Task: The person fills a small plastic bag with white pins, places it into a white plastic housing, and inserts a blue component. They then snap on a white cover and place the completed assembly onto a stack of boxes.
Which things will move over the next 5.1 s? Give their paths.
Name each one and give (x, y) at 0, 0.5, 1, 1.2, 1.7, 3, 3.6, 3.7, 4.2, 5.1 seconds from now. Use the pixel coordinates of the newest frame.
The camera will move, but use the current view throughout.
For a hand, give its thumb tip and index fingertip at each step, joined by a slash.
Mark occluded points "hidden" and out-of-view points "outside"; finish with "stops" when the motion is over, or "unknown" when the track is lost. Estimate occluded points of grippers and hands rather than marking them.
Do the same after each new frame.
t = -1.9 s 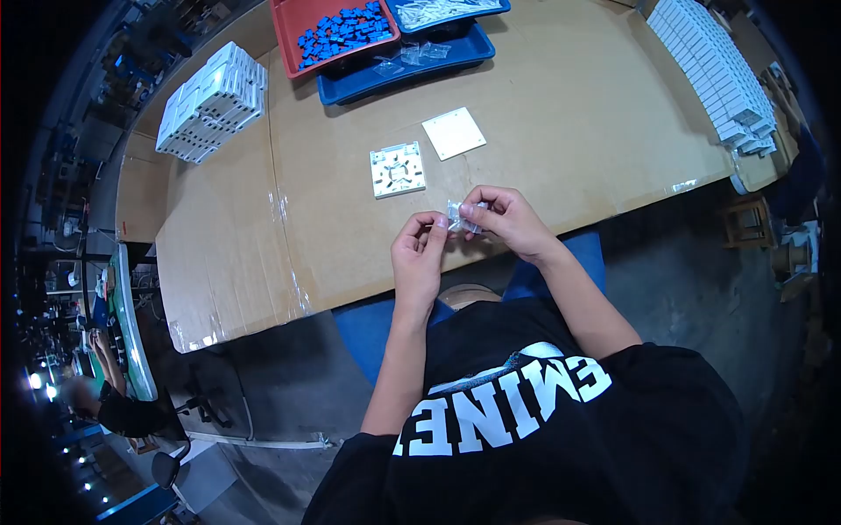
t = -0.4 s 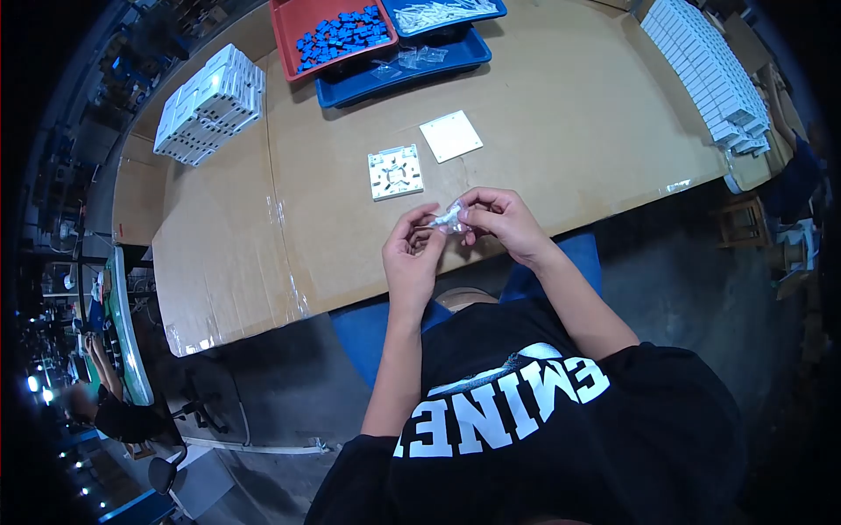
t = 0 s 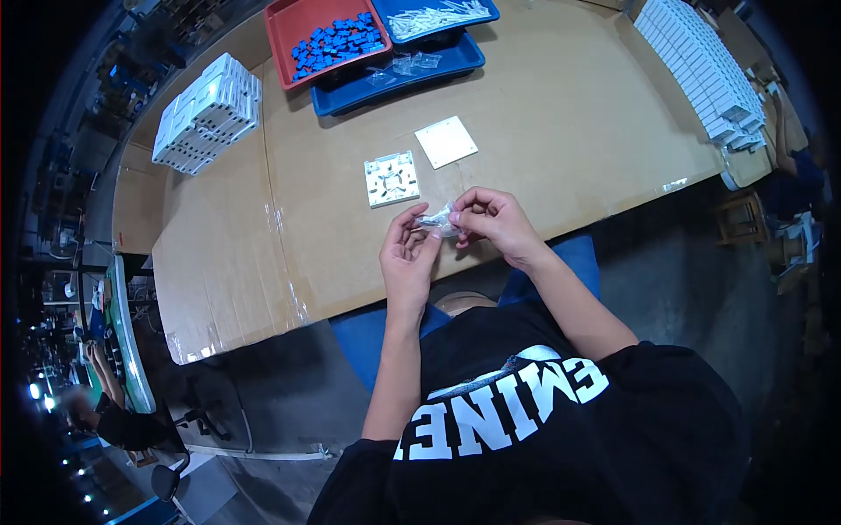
small clear plastic bag with white pins: (438, 222) (436, 224) (437, 233) (435, 227) (441, 229) (385, 180) (390, 182) (389, 181) (387, 185) (383, 188)
left hand: (437, 229)/(430, 209) (431, 229)/(426, 220) (425, 229)/(420, 222) (424, 227)/(417, 214) (415, 225)/(418, 211) (376, 184)/(371, 175) (387, 215)/(382, 185) (386, 217)/(381, 187) (389, 209)/(379, 184) (382, 211)/(376, 191)
right hand: (455, 217)/(453, 215) (455, 221)/(453, 219) (451, 235)/(450, 229) (452, 224)/(448, 215) (457, 222)/(450, 210) (410, 177)/(404, 176) (406, 181)/(404, 177) (406, 179)/(404, 175) (405, 181)/(403, 179) (394, 182)/(392, 174)

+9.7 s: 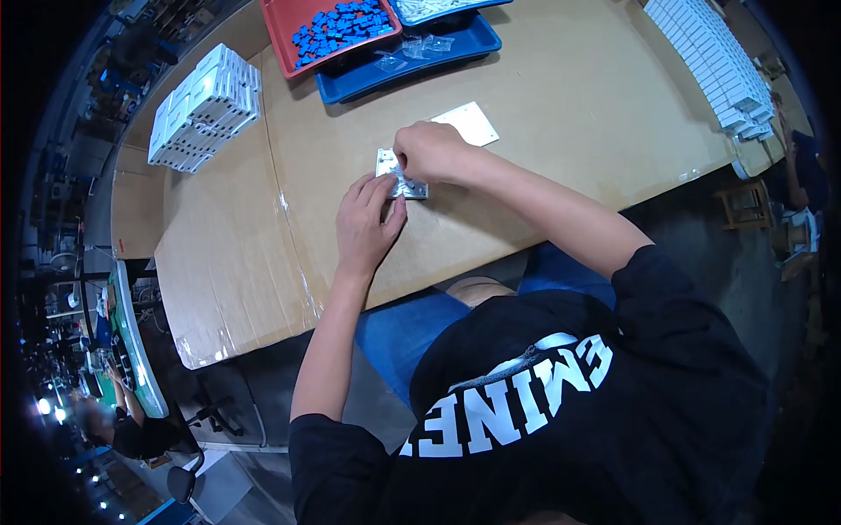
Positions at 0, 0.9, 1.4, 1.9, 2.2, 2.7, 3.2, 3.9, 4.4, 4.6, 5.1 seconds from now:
small clear plastic bag with white pins: (403, 181) (405, 175) (402, 181) (406, 185) (428, 185) (439, 193) (446, 203) (451, 202) (456, 207) (455, 207) (449, 209)
left hand: (400, 197)/(395, 183) (398, 197)/(392, 183) (398, 197)/(388, 184) (401, 198)/(381, 174) (404, 188)/(414, 194) (441, 199)/(436, 188) (447, 210)/(437, 195) (451, 212)/(444, 204) (451, 215)/(434, 197) (449, 213)/(431, 197) (452, 216)/(440, 199)
right hand: (409, 168)/(410, 163) (423, 158)/(417, 155) (418, 172)/(417, 165) (410, 175)/(400, 161) (440, 174)/(430, 151) (460, 199)/(450, 189) (466, 203)/(457, 187) (474, 201)/(470, 196) (481, 207)/(476, 204) (475, 214)/(473, 207) (467, 208)/(465, 204)

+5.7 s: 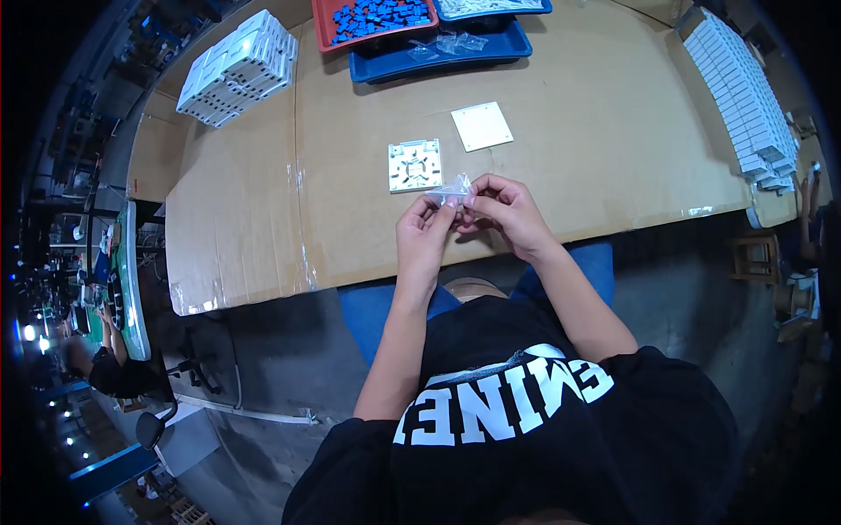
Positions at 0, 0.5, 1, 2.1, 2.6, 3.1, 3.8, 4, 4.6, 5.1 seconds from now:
small clear plastic bag with white pins: (452, 193) (456, 190) (456, 194) (411, 166) stops
left hand: (457, 205)/(457, 198) (457, 205)/(460, 195) (449, 208)/(444, 193) (396, 168)/(397, 161) (398, 166)/(390, 160) (407, 186)/(403, 173) (406, 176)/(407, 167) (406, 181)/(408, 172) (408, 189)/(408, 171) (407, 176)/(403, 168)
right hand: (469, 198)/(468, 197) (475, 189)/(474, 193) (472, 195)/(470, 190) (437, 169)/(427, 164) (432, 176)/(432, 169) (439, 169)/(432, 163) (431, 175)/(433, 169) (433, 167)/(430, 162) (436, 160)/(437, 157) (436, 158)/(435, 156)

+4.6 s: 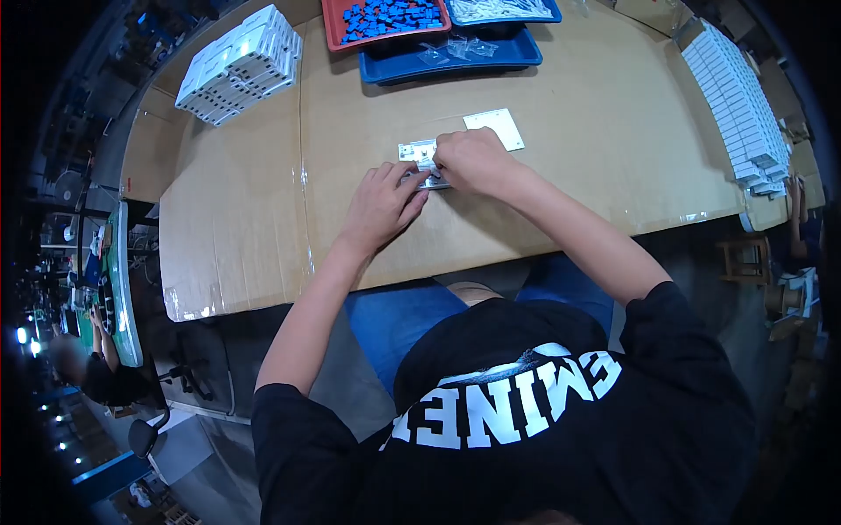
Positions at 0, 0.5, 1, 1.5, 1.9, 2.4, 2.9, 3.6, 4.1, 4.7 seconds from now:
small blue plastic component: hidden hidden hidden hidden hidden outside outside (451, 95) (413, 142) (408, 150)
left hand: (424, 194)/(424, 175) (422, 181)/(418, 172) (420, 180)/(414, 172) (420, 195)/(397, 143) (422, 193)/(396, 139) unknown
right hand: (450, 165)/(451, 162) (450, 163)/(450, 161) (453, 168)/(450, 165) (454, 63)/(444, 58) outside outside outside (452, 108)/(451, 84) (416, 157)/(411, 134) (413, 161)/(410, 143)

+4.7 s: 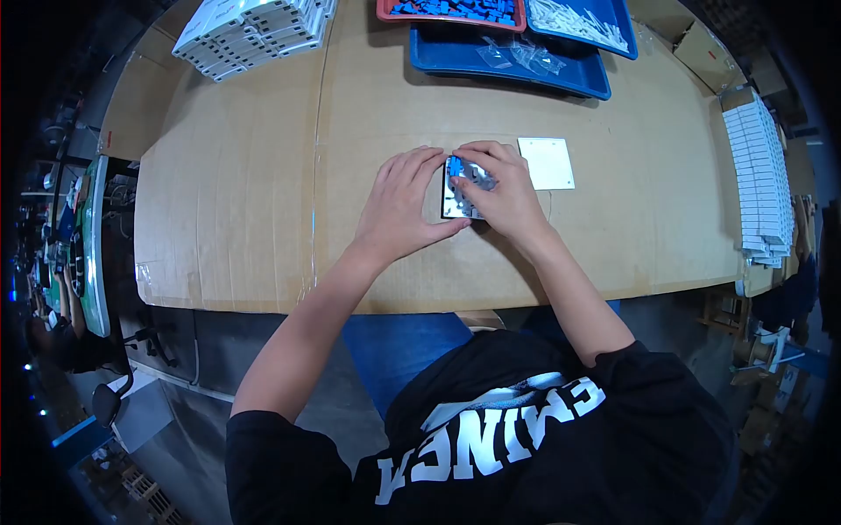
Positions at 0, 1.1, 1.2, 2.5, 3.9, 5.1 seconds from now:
small clear plastic bag with white pins: (468, 188) (458, 175) (454, 174) (452, 238) (531, 284) (517, 278)
white square plastic housing: (467, 189) (464, 176) (460, 173) (454, 241) (532, 285) (519, 281)
white square plastic cover: (545, 163) (547, 164) (546, 168) (542, 224) (548, 268) (536, 269)
small blue plastic component: (456, 167) (484, 156) (485, 159) (488, 259) (562, 307) (545, 302)
left hand: (460, 221)/(446, 155) (459, 218)/(446, 152) (460, 212)/(446, 152) (413, 229)/(473, 210) (515, 264)/(558, 258) (505, 249)/(545, 255)
right hand: (460, 181)/(460, 158) (553, 182)/(551, 150) (558, 194)/(557, 161) (536, 259)/(538, 209) (556, 283)/(534, 256) (539, 277)/(520, 277)

